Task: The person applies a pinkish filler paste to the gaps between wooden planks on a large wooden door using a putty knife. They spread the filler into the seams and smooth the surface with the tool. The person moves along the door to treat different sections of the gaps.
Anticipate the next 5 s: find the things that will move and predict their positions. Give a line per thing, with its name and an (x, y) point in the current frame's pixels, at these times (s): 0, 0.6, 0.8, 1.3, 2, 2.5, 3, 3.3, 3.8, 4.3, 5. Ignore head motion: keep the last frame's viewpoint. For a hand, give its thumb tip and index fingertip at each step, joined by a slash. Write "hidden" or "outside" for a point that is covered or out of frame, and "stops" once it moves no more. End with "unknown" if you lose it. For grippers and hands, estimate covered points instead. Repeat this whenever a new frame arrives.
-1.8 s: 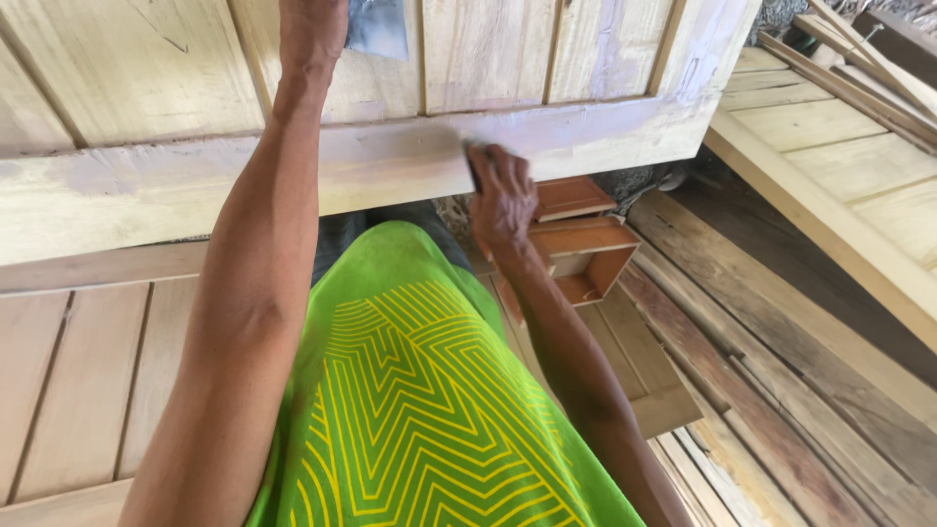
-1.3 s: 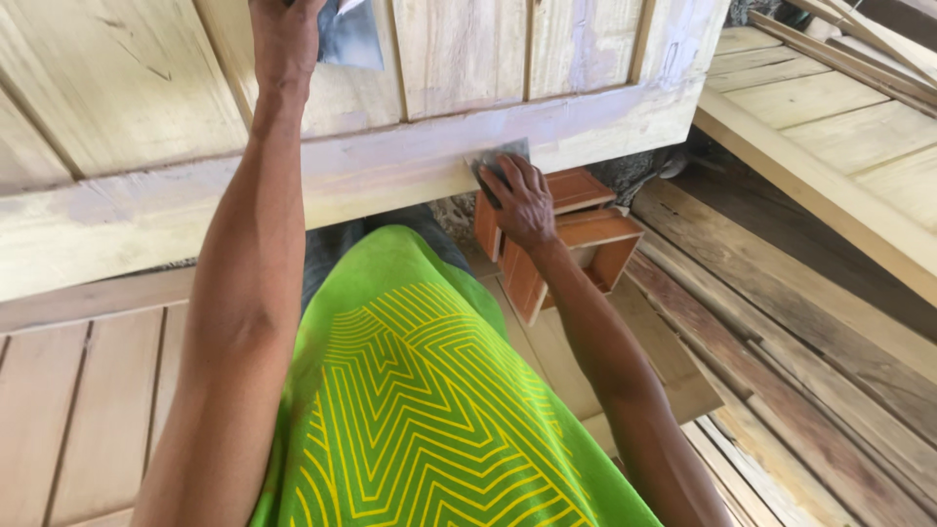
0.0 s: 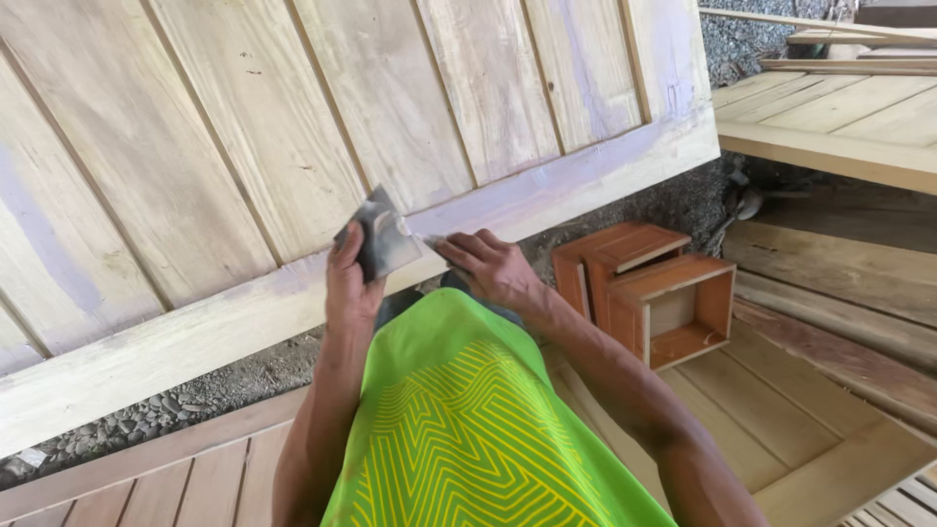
wide metal putty scraper: (381, 237) (382, 262) (443, 287) (330, 362) (320, 441) (171, 500) (157, 461) (116, 444) outside outside outside
dark metal putty scraper: (444, 249) (462, 294) (483, 256) (529, 185) (362, 290) (250, 347) (220, 223) (284, 191) (62, 281) outside outside
left hand: (355, 222)/(369, 211) (362, 244)/(390, 228) (410, 257)/(437, 245) (296, 366)/(310, 347) (298, 468)/(300, 448) (149, 525)/(154, 504) (131, 489)/(138, 464) (78, 471)/(87, 447) outside outside outside
right hand: (455, 267)/(442, 244) (467, 282)/(459, 264) (478, 219)/(471, 230) (539, 177)/(529, 159) (367, 286)/(356, 268) (253, 344)/(244, 331) (225, 217)/(219, 201) (272, 179)/(271, 167) (55, 279)/(56, 261) outside outside

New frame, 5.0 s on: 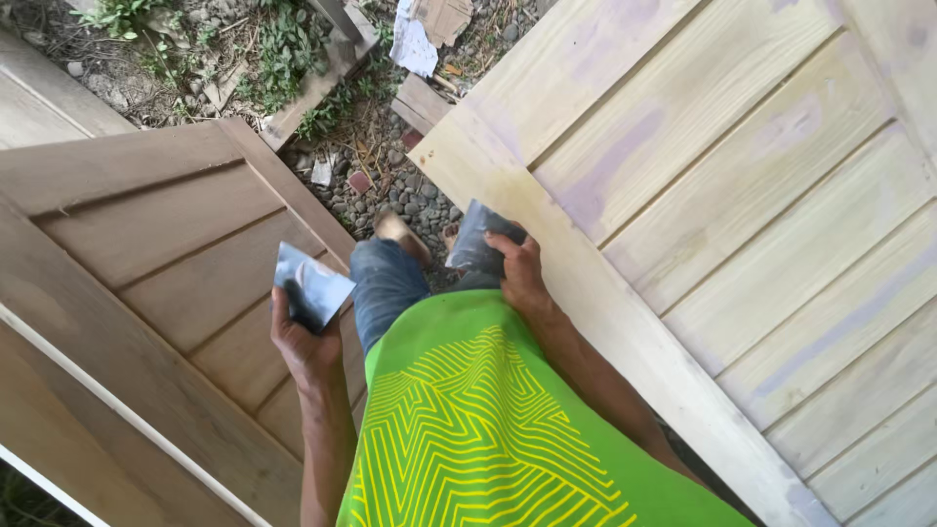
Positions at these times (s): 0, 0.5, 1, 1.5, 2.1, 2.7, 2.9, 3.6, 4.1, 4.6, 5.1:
wide metal putty scraper: (309, 288) (275, 125) outside outside outside outside hidden hidden hidden hidden hidden
dark metal putty scraper: (485, 242) (469, 193) (502, 83) outside outside hidden hidden hidden hidden hidden hidden
left hand: (275, 292)/(287, 275) (252, 91)/(272, 91) outside outside outside outside unknown
right hand: (493, 238)/(495, 226) (483, 169)/(498, 151) (508, 87)/(525, 80) outside outside unknown

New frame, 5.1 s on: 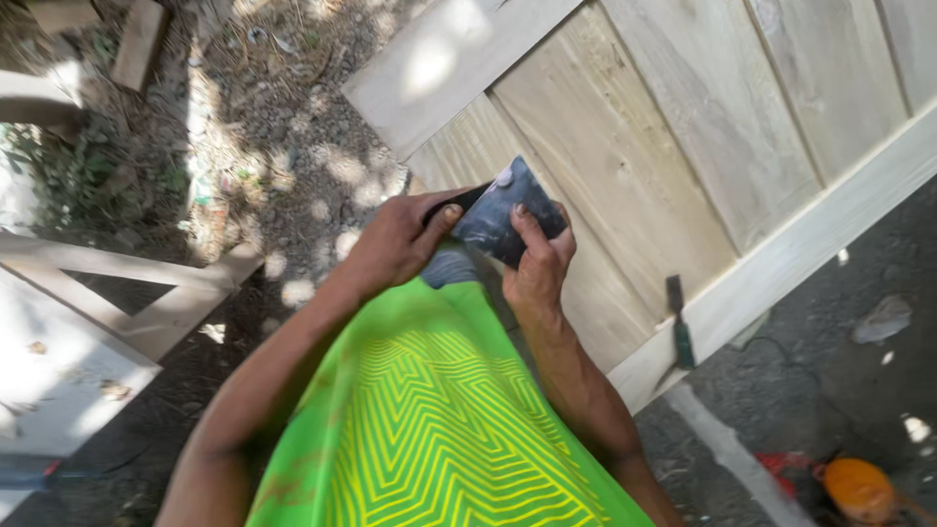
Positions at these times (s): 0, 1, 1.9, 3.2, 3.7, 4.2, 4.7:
wide metal putty scraper: (460, 199) (406, 108) (407, 109) (394, 94) outside outside outside
dark metal putty scraper: (508, 214) (549, 27) (524, 51) (575, 18) (431, 20) (407, 23) (403, 43)
left hand: (454, 219)/(464, 206) (364, 94)/(380, 97) (364, 92)/(390, 103) (349, 69)/(368, 62) outside outside outside
right hand: (520, 218)/(529, 209) (568, 43)/(536, 35) (545, 75)/(504, 58) (583, 47)/(575, 9) (422, 56)/(432, 5) (387, 57)/(415, 10) (389, 79)/(407, 36)

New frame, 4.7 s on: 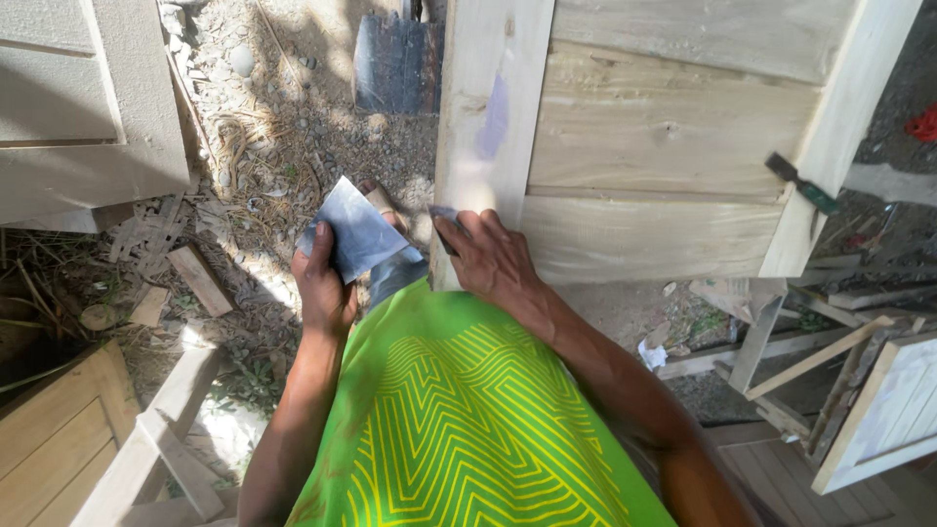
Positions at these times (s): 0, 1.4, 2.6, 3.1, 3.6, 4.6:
wide metal putty scraper: (353, 231) (454, 211) (594, 238) (602, 235) stops
dark metal putty scraper: (444, 225) (518, 243) (719, 160) (693, 142) (684, 134) (684, 188)
left hand: (320, 224)/(344, 210) (447, 212)/(456, 208) (587, 232)/(583, 238) (598, 235)/(592, 236) (602, 235)/(597, 234) (595, 223)/(595, 213)
right hand: (459, 259)/(443, 218) (505, 279)/(515, 246) (732, 174)/(734, 159) (706, 166)/(675, 145) (693, 154)/(680, 130) (691, 198)/(682, 183)

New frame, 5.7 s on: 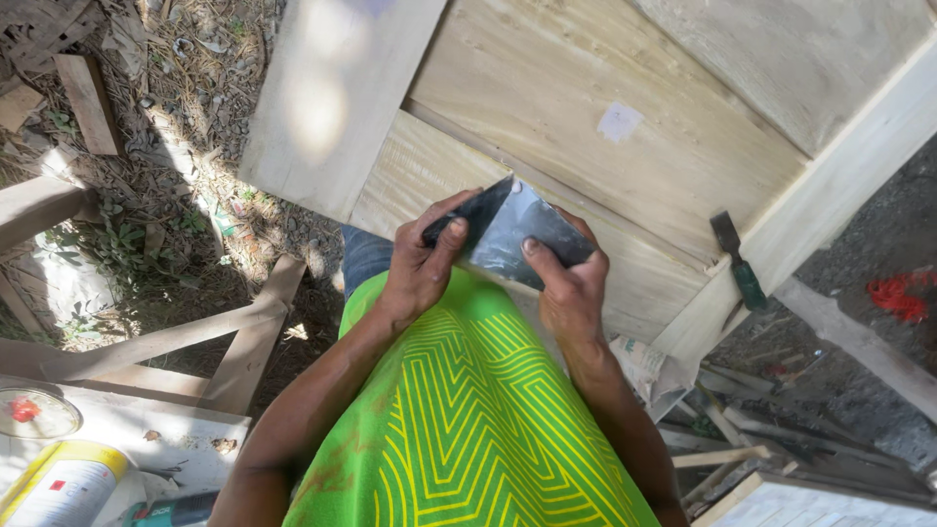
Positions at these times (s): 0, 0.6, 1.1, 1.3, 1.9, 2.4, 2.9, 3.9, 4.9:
wide metal putty scraper: (476, 212) (303, 118) (310, 111) (302, 117) (298, 124) (303, 125) (295, 129) (281, 119) (401, 179)
dark metal putty scraper: (527, 234) (399, 192) (398, 181) (402, 178) (413, 166) (420, 176) (418, 149) (392, 223) (511, 141)
left hand: (459, 222)/(468, 192) (254, 124)/(279, 110) (264, 113)/(281, 99) (251, 117)/(267, 108) (240, 128)/(262, 119) (241, 122)/(263, 114) (232, 127)/(263, 116) (214, 119)/(246, 95) (361, 166)/(381, 150)
right hand: (536, 244)/(540, 217) (420, 223)/(383, 222) (411, 214)/(378, 209) (416, 209)/(379, 204) (423, 199)/(390, 190) (426, 217)/(392, 202) (439, 196)/(395, 185) (379, 266)/(360, 228) (535, 180)/(549, 123)

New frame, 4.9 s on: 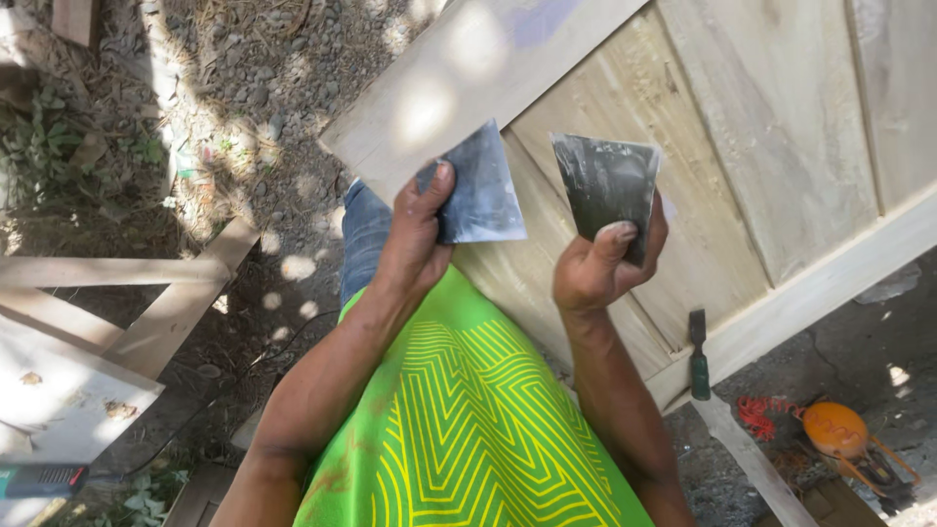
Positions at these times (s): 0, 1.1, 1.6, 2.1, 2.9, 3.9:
wide metal putty scraper: (474, 187) (415, 170) (449, 185) (372, 92) (443, 87) (430, 95)
dark metal putty scraper: (606, 187) (523, 247) (502, 235) (498, 222) (478, 196) (486, 193)
left hand: (445, 164)/(460, 155) (368, 175)/(396, 162) (416, 199)/(441, 174) (298, 76)/(329, 77) (402, 66)/(425, 87) (386, 64)/(393, 85)
right hand: (623, 228)/(642, 182) (529, 248)/(544, 238) (508, 238)/(518, 236) (504, 239)/(499, 231) (477, 224)/(449, 213) (480, 227)/(458, 208)

